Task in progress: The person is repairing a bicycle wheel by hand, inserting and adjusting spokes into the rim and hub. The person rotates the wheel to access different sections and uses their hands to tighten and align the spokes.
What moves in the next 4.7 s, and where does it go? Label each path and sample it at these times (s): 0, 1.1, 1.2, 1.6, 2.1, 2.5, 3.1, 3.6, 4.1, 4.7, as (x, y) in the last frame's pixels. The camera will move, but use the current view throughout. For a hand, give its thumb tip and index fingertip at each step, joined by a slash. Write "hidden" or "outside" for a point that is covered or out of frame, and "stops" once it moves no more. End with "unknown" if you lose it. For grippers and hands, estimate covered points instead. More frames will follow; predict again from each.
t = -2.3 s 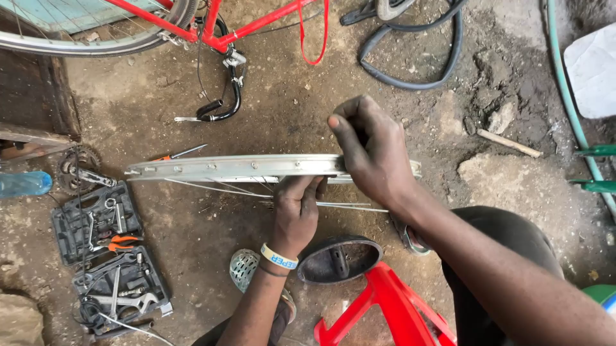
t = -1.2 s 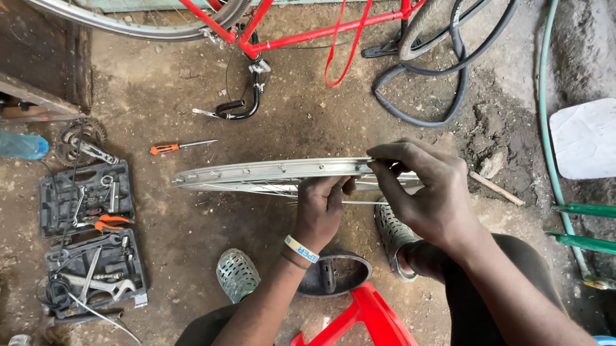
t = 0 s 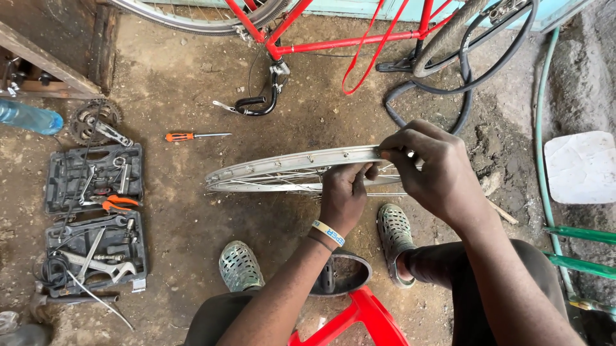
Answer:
silver spoked bicycle wheel: (322, 171) (322, 180) (319, 181) (318, 182) (318, 183) (315, 182) (318, 181) (330, 178) (334, 158) (341, 138)
left hand: (367, 164)/(379, 173) (362, 166)/(375, 175) (362, 165)/(375, 174) (362, 165)/(374, 172) (362, 167)/(373, 179) (362, 167)/(375, 175) (361, 162)/(373, 170) (363, 163)/(376, 164) (352, 143)/(358, 140) (329, 138)/(336, 136)
right hand: (386, 150)/(383, 149) (371, 145)/(392, 160) (374, 150)/(385, 153) (370, 149)/(384, 160) (388, 155)/(386, 150) (381, 148)/(388, 154) (364, 152)/(380, 152) (376, 149)/(378, 147) (381, 145)/(405, 116) (409, 117)/(417, 92)

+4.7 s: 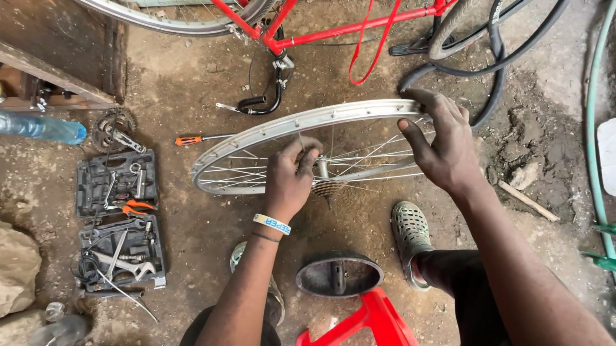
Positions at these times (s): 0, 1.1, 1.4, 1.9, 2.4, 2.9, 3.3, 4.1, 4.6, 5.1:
silver spoked bicycle wheel: (322, 150) (320, 169) (324, 166) (323, 168) (318, 188) (322, 185) (327, 167) (318, 170) (318, 196) (317, 191)
left hand: (311, 150)/(320, 147) (300, 179)/(301, 178) (326, 194)/(305, 190) (307, 196)/(311, 196) (281, 210)/(289, 212) (276, 181)/(280, 177) (278, 171)/(279, 173) (297, 185)/(306, 180) (295, 215)/(305, 205) (292, 209)/(305, 195)
right hand: (397, 124)/(406, 95) (353, 194)/(351, 184) (359, 179)/(352, 177) (350, 179)/(343, 174) (339, 200)/(340, 199) (363, 214)/(360, 211) (377, 197)/(376, 201) (344, 192)/(349, 207) (360, 206)/(355, 197) (391, 197)/(381, 197)

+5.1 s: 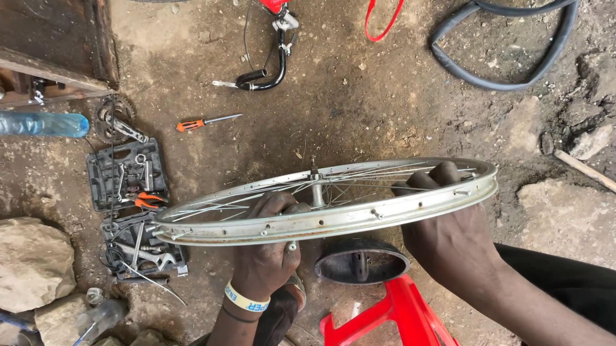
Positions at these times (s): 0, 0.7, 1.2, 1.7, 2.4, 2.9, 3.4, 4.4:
silver spoked bicycle wheel: (323, 202) (326, 199) (325, 200) (326, 206) (320, 198) (316, 192) (299, 185) (297, 178)
left hand: (292, 228)/(308, 208) (286, 222)/(301, 214) (289, 219)/(300, 214) (309, 230)/(316, 215) (277, 222)/(292, 199) (275, 203)/(281, 195) (248, 197)/(264, 196) (312, 180)/(305, 174)
right hand: (421, 204)/(407, 207) (399, 198)/(392, 200) (395, 207)/(392, 204) (403, 234)/(392, 204) (429, 186)/(423, 193) (390, 212)/(379, 212) (383, 218)/(374, 207) (361, 151)/(380, 150)

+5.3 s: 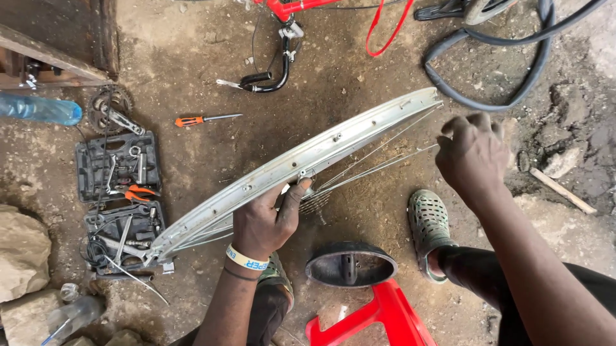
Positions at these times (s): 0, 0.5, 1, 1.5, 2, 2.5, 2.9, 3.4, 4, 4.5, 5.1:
silver spoked bicycle wheel: (296, 175) (290, 176) (291, 182) (297, 192) (302, 191) (309, 195) (317, 191) (318, 197) (307, 189) (300, 174) (306, 154)
left hand: (304, 184)/(303, 175) (305, 184)/(301, 179) (293, 196)/(296, 187) (287, 204)/(291, 195) (295, 217)/(295, 197) (308, 206)/(300, 195) (309, 209)/(300, 193) (318, 209)/(309, 206) (294, 201)/(288, 200) (294, 189)/(292, 181) (315, 158)/(311, 163)
right hand: (440, 140)/(448, 125) (399, 137)/(416, 106) (384, 170)/(381, 149) (367, 204)/(366, 193) (366, 223)/(367, 220) (380, 192)/(379, 189) (367, 190)/(366, 186) (365, 208)/(363, 200) (378, 205)/(379, 200) (384, 192)/(383, 184) (359, 154)/(356, 148)

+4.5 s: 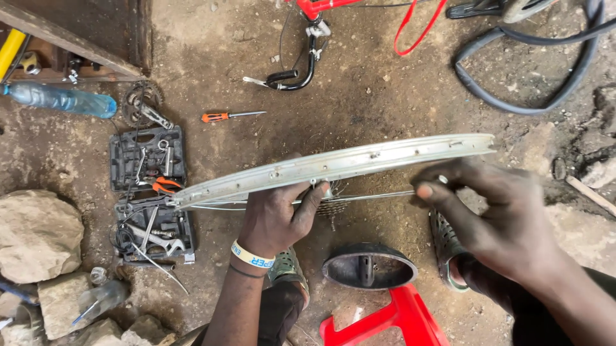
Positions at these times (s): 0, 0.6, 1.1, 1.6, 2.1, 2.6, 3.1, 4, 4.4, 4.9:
silver spoked bicycle wheel: (332, 173) (340, 153) (346, 161) (340, 189) (342, 195) (339, 191) (342, 191) (343, 189) (342, 190) (339, 184)
left hand: (325, 188)/(322, 180) (349, 157)/(343, 162) (355, 186)/(359, 193) (349, 205)/(346, 197) (350, 219)/(348, 189) (354, 204)/(352, 202) (357, 207)/(354, 204) (365, 205)/(356, 199) (376, 206)/(372, 194) (379, 198)/(389, 186)
right hand: (420, 195)/(419, 186) (395, 155)/(393, 149) (379, 185)/(375, 173) (387, 220)/(388, 199) (396, 220)/(399, 206) (409, 212)/(391, 198) (412, 216)/(390, 200) (409, 203)/(384, 196) (394, 209)/(393, 187) (408, 195)/(414, 165)

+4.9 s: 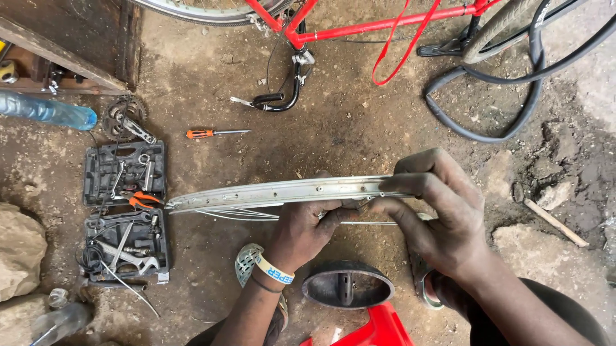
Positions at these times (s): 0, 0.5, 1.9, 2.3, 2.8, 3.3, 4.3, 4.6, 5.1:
silver spoked bicycle wheel: (318, 197) (319, 193) (316, 170) (318, 170) (317, 171) (314, 168) (319, 173) stops
left hand: (354, 212)/(363, 201) (359, 208)/(363, 201) (325, 185)/(330, 190) (351, 195)/(356, 180) (354, 190)/(363, 185) (350, 179)/(353, 176) (345, 201)/(350, 201) (349, 197)/(355, 202) (358, 205)/(355, 201)
right hand: (377, 206)/(383, 180) (391, 194)/(379, 175) (423, 128)/(423, 135) (420, 127)/(421, 134) (426, 128)/(424, 135) (425, 127)/(425, 134) (422, 140)/(421, 148) stops

